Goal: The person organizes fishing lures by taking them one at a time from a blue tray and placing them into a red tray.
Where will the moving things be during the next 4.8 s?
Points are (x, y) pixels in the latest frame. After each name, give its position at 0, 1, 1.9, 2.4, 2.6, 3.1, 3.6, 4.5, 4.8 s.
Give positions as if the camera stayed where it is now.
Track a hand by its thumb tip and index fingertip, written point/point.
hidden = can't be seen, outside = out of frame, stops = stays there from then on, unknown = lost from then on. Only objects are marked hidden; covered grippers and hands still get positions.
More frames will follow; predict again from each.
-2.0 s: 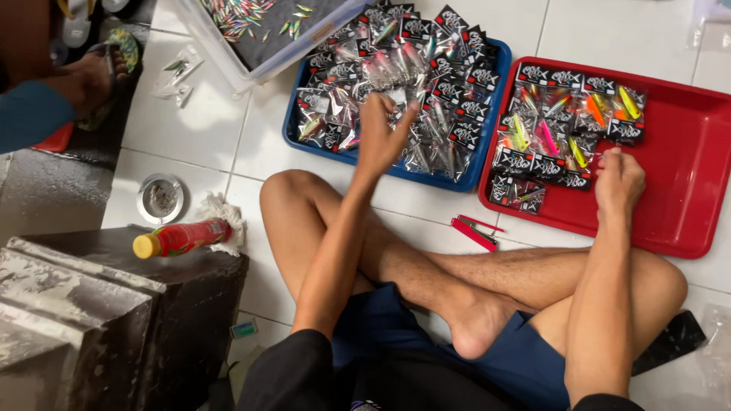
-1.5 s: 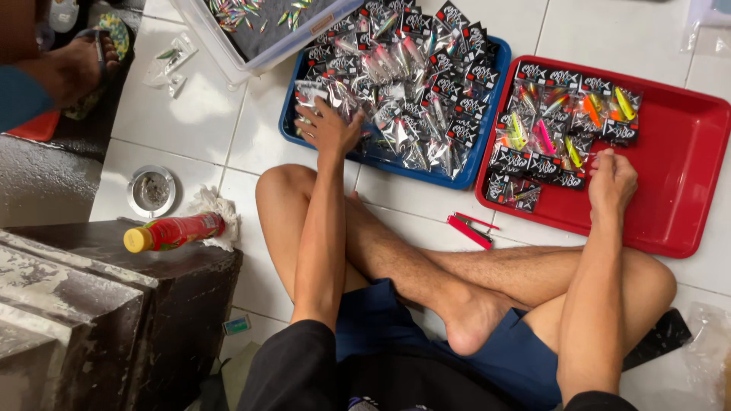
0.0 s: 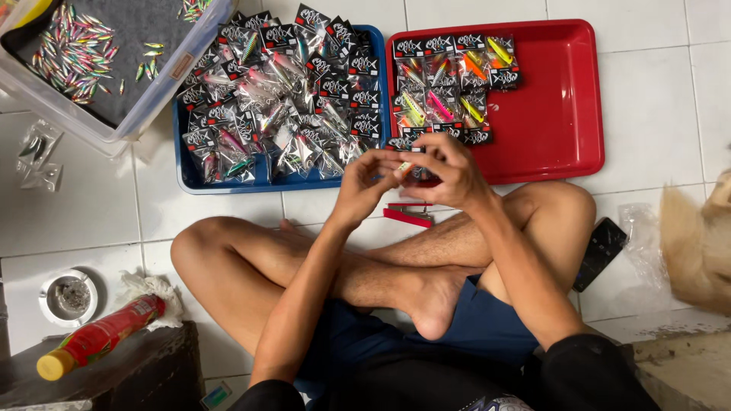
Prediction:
orange and yellow lure packet: (408, 170) (487, 94) (475, 120) stops
left hand: (405, 179)/(401, 161) (401, 182)/(403, 158) (415, 192)/(417, 179) (415, 192)/(417, 180) (415, 192)/(417, 180) (416, 193)/(418, 180) (413, 191)/(417, 179) (365, 192)/(348, 174) (354, 194)/(358, 180)
right hand: (400, 195)/(403, 162) (483, 120)/(479, 114) (477, 134)/(492, 121) (488, 125)/(489, 115) (486, 126)/(488, 112) (484, 124)/(489, 108) (489, 123)/(496, 109) (483, 120)/(486, 116) (482, 120)/(487, 117)

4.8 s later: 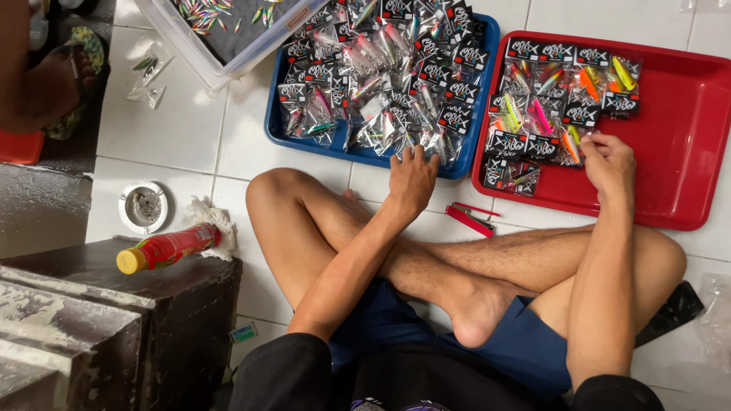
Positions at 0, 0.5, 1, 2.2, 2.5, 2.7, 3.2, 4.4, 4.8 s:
left hand: (424, 182)/(432, 169) (440, 188)/(429, 170) (411, 149)/(395, 96) (407, 151)/(395, 129) (404, 148)/(376, 110) (434, 166)/(441, 130) (374, 129)/(389, 114) (400, 146)/(414, 137) (445, 174)/(447, 137)

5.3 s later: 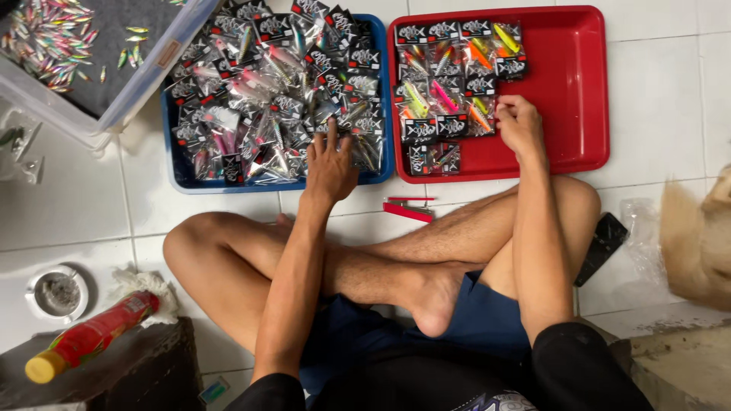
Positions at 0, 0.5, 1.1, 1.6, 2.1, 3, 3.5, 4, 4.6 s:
yellow spotted lure packet: (416, 102) (416, 102) (416, 102) (416, 102) (416, 102) (416, 102) (397, 132) (386, 136) (498, 94)
left hand: (353, 176)/(350, 148) (399, 165)/(397, 122) (377, 165)/(361, 160) (314, 99)/(247, 48) (341, 142)/(317, 120) (355, 143)/(332, 125) (398, 154)/(392, 110) (399, 152)/(390, 128) (332, 109)/(317, 97)
right hand: (499, 109)/(498, 102) (492, 109)/(491, 104) (492, 110)/(493, 105) (491, 107)/(491, 103) (492, 109)/(495, 104) (418, 142)/(416, 136) (413, 144)/(412, 140) (429, 157)/(429, 152) (497, 109)/(511, 93)

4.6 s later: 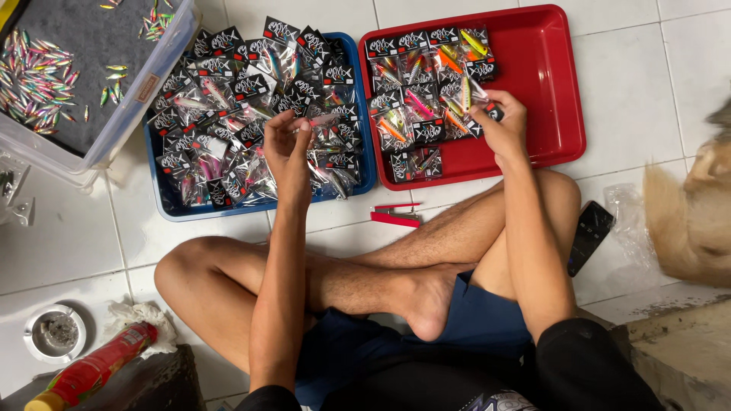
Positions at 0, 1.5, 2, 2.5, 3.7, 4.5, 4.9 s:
yellow spotted lure packet: (472, 98) (469, 103) (453, 110) stops
left hand: (308, 130)/(293, 119) (377, 152)/(361, 129) (373, 151)/(360, 132) (376, 153)/(365, 137) (399, 174)/(390, 137) (384, 167)/(373, 146) (384, 165)/(376, 150)
right hand: (471, 113)/(482, 96) (472, 111)/(477, 100) (454, 119)/(468, 106) (455, 119)/(471, 106) (434, 132)/(444, 114) (511, 93)/(492, 99) (496, 99)/(485, 92)

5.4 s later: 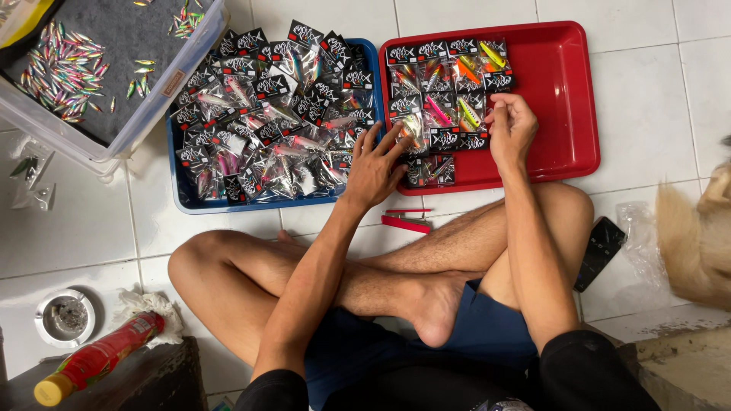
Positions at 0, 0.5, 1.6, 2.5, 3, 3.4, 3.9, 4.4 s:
orange and yellow lure packet: (408, 130) (403, 135) (409, 165) (490, 107) (472, 123) stops
left hand: (406, 173)/(413, 144) (401, 157)/(404, 149) (411, 168)/(409, 166) (400, 156)/(404, 152) (400, 161)/(402, 157) stops
right hand: (501, 107)/(492, 101) (499, 108)/(490, 103) (405, 188)/(402, 162) (487, 123)/(488, 111) (481, 127)/(487, 108) (476, 129)/(486, 111) (477, 125)/(488, 112) (473, 116)/(480, 111)

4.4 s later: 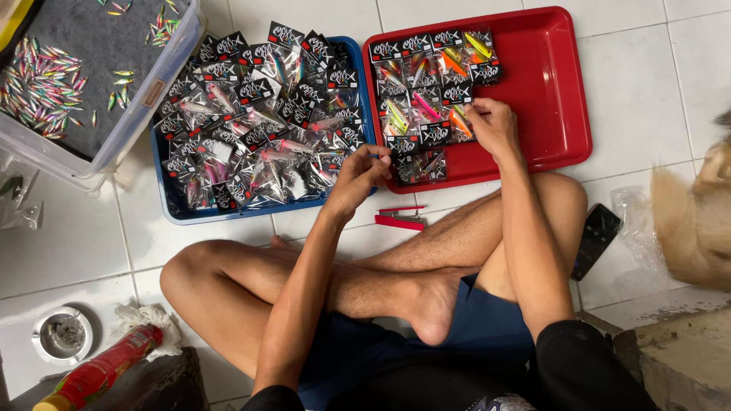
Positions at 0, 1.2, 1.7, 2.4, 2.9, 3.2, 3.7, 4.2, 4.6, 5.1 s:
pink and white lure packet: (328, 122) (328, 122) (328, 123) (396, 163) (485, 157) (482, 157) (470, 159) (471, 156) (469, 157) (467, 161)
left hand: (392, 164)/(394, 158) (384, 194)/(376, 195) (319, 130)/(295, 115) (379, 157)/(370, 132) (367, 148)/(359, 133) (364, 147)/(357, 134) (371, 156)/(369, 143) (433, 208)/(426, 183) stops
right hand: (463, 110)/(470, 105) (504, 104)/(493, 108) (542, 92)/(501, 81) (393, 182)/(395, 163) (488, 171)/(483, 145) (481, 162)/(486, 145) (474, 173)/(483, 145) stops

